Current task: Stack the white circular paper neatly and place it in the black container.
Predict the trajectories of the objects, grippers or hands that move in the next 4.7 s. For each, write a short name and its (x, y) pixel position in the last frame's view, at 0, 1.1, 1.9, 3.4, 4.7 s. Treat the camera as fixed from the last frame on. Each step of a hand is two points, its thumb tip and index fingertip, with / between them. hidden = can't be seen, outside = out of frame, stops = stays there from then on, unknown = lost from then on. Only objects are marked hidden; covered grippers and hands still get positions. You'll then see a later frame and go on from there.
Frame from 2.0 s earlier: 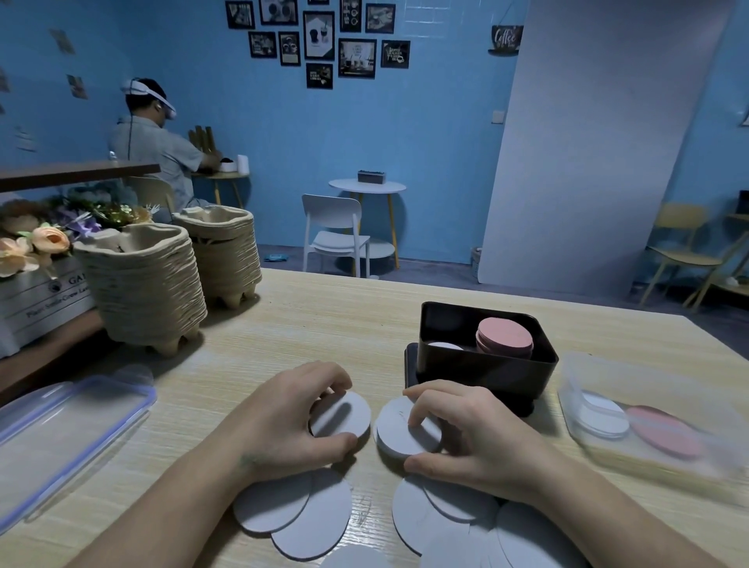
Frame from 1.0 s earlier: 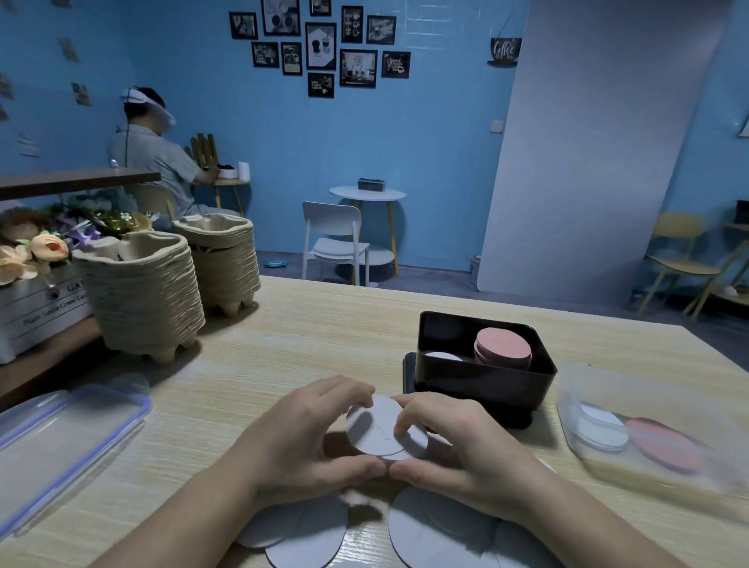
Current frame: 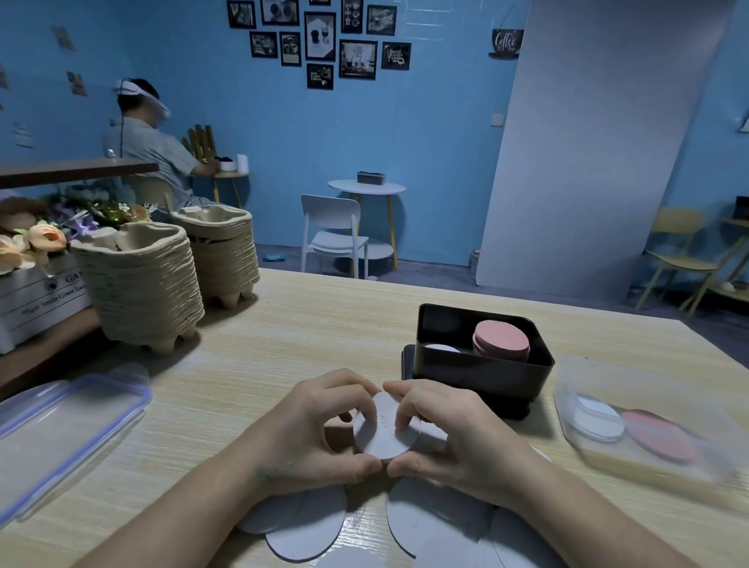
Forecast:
stack of white paper discs: (384, 426) (387, 424) (410, 413) (440, 344) (447, 346)
left hand: (379, 459)/(373, 424) (379, 457)/(374, 417) (370, 423)/(367, 411) (376, 428)/(374, 415) (410, 459)/(402, 413)
right hand: (386, 463)/(405, 426) (383, 456)/(395, 425) (407, 446)/(414, 410) (448, 335)/(453, 329) (461, 462)/(458, 426)

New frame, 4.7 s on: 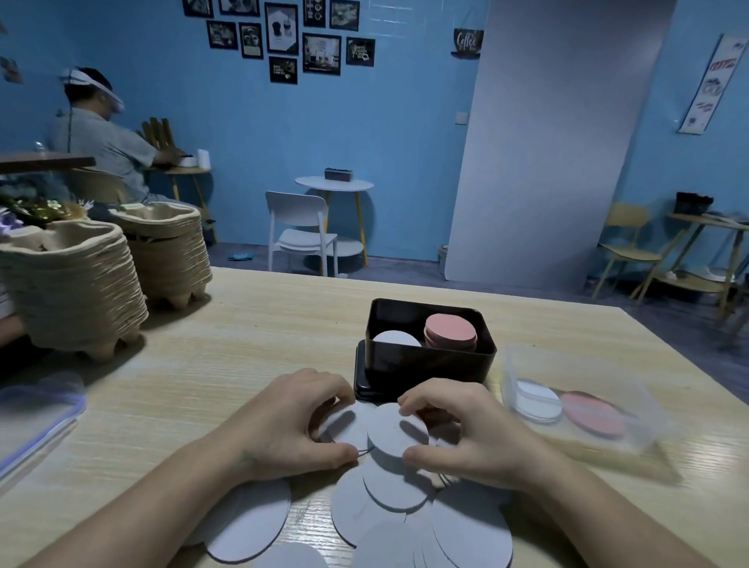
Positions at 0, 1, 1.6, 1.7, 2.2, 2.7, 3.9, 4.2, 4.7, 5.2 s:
white paper disc: (349, 425) (361, 412) hidden hidden hidden hidden hidden hidden hidden hidden
stack of white paper discs: (398, 430) (375, 412) (366, 418) (366, 418) (367, 418) (366, 425) (371, 445) (379, 429) (370, 419) (368, 427)
white paper disc: hidden hidden hidden hidden hidden hidden (252, 460) (330, 401) (362, 417) hidden
left hand: (357, 452)/(351, 407) (355, 437)/(352, 387) (361, 450)/(355, 402) (363, 451)/(353, 406) (363, 449)/(346, 410) (361, 458)/(351, 420) (253, 497)/(268, 425) (333, 436)/(338, 367) (367, 457)/(359, 391) (359, 458)/(345, 426)
right hand: (405, 451)/(404, 416) (377, 440)/(386, 365) (370, 451)/(365, 396) (371, 452)/(365, 404) (371, 453)/(369, 411) (362, 457)/(367, 418) (370, 482)/(364, 430) (378, 463)/(372, 396) (368, 450)/(371, 408) (370, 462)/(376, 427)

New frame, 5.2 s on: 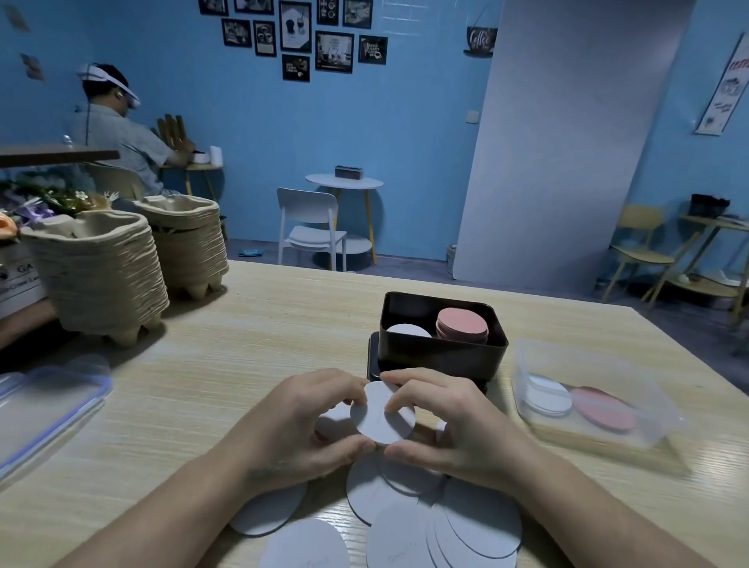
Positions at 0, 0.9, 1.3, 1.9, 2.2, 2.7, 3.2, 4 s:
stack of white paper discs: (383, 412) (398, 416) (386, 417) (382, 411) (381, 413) (381, 417) (376, 423) (381, 428)
white paper disc: (336, 422) (337, 400) (359, 411) hidden hidden hidden hidden hidden
white paper disc: (268, 504) (268, 504) (268, 504) (268, 504) (268, 504) (268, 504) (268, 504) (313, 430)
left hand: (374, 441)/(361, 411) (352, 422)/(338, 385) (377, 438)/(364, 388) (373, 444)/(361, 409) (372, 448)/(363, 416) (380, 453)/(363, 417) (311, 436)/(307, 416) (314, 458)/(320, 400)
right hand: (385, 445)/(391, 412) (398, 443)/(404, 415) (380, 445)/(381, 402) (384, 444)/(390, 413) (381, 442)/(390, 416) (381, 453)/(390, 425) (379, 456)/(380, 426) (381, 461)/(381, 422)

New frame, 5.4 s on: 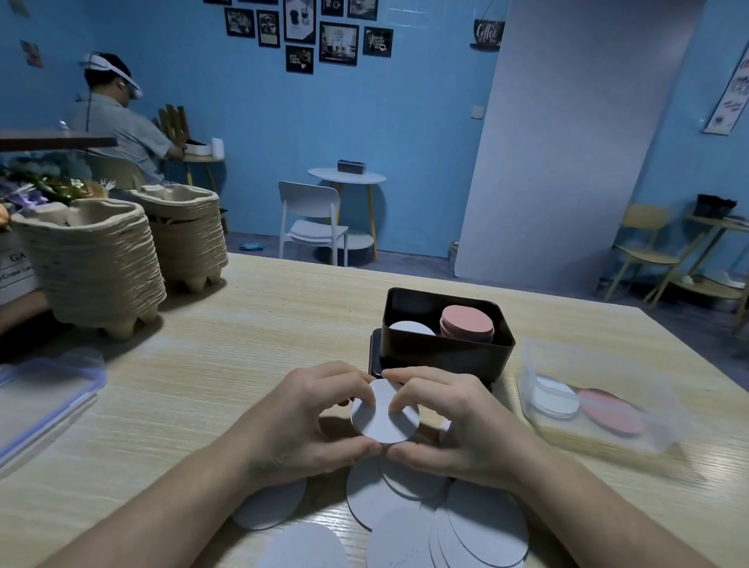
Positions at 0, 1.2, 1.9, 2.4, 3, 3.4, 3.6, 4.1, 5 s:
stack of white paper discs: (385, 411) (441, 320) (411, 322) stops
stack of white paper discs: (414, 474) (414, 474) (414, 474) (414, 474) (415, 467) (417, 464) (415, 450) (414, 445) (417, 421)
white paper disc: (269, 500) (269, 500) (269, 500) (269, 500) (269, 500) (269, 500) (269, 500) (267, 490) (407, 420)
left hand: (379, 443)/(371, 410) (362, 419)/(356, 401) (363, 425)/(356, 411) (360, 421)/(353, 411) (349, 412)/(339, 415) (322, 424)/(320, 422) (282, 463)/(283, 446) (260, 526)/(265, 457) (405, 453)/(408, 389)
right hand: (386, 447)/(395, 414) (447, 345)/(449, 314) (416, 330)/(422, 325) (420, 311)/(430, 314) (417, 481)/(408, 440) (423, 489)/(413, 446) (420, 476)/(412, 432) (415, 470)/(409, 420) (418, 445)/(417, 389)

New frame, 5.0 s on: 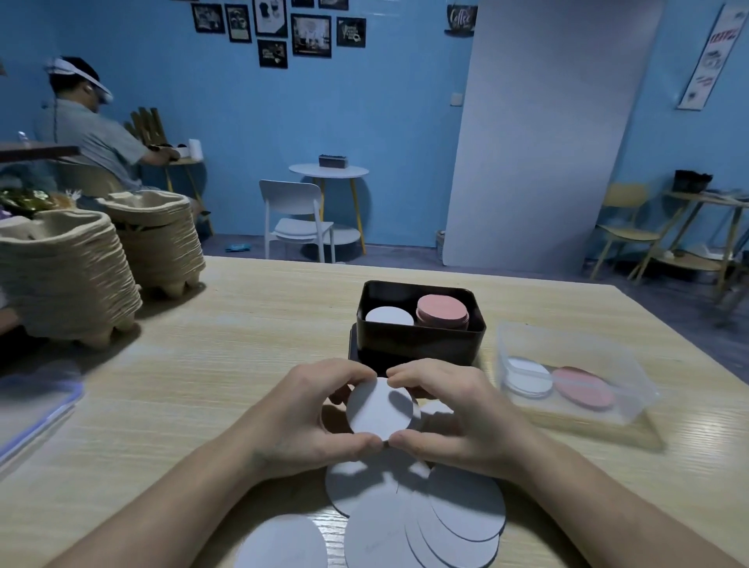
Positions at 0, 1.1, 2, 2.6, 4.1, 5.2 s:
stack of white paper discs: (389, 410) (380, 408) (397, 402) (401, 399) (381, 400) (378, 415)
white paper disc: (357, 483) (357, 483) (357, 483) (357, 439) hidden hidden
left hand: (380, 441)/(382, 380) (376, 435)/(362, 410) (359, 449)/(351, 410) (348, 443)/(360, 411) (377, 432)/(355, 398) (371, 443)/(367, 402)
right hand: (392, 432)/(391, 379) (384, 445)/(392, 408) (400, 430)/(406, 406) (403, 427)/(411, 406) (385, 429)/(394, 396) (382, 448)/(394, 421)

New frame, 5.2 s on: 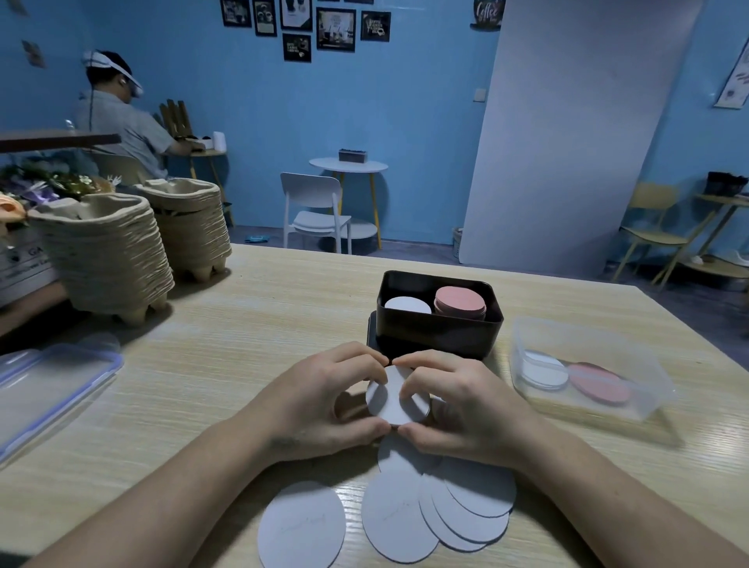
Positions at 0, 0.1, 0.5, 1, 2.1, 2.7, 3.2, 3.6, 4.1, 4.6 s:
stack of white paper discs: (397, 395) (399, 397) (390, 416) (394, 417) (394, 400) (394, 407) (400, 398) (406, 408) (444, 424) (434, 412)
white paper disc: (396, 516) (396, 516) (396, 516) (396, 516) (396, 516) (396, 516) (396, 516) (396, 516) (397, 506) (362, 427)
left hand: (389, 421)/(386, 383) (381, 418)/(381, 384) (311, 497)/(318, 447) outside/(316, 478) (397, 429)/(389, 386) (396, 442)/(383, 400) (398, 434)/(383, 393) (396, 441)/(388, 401) (403, 561)/(412, 455) (359, 457)/(355, 415)
right hand: (399, 427)/(411, 402) (403, 426)/(410, 398) (395, 448)/(390, 407) (396, 450)/(391, 406) (401, 427)/(406, 388) (402, 435)/(410, 405) (405, 429)/(412, 399) (408, 439)/(412, 404) (441, 460)/(447, 413) (434, 450)/(435, 403)

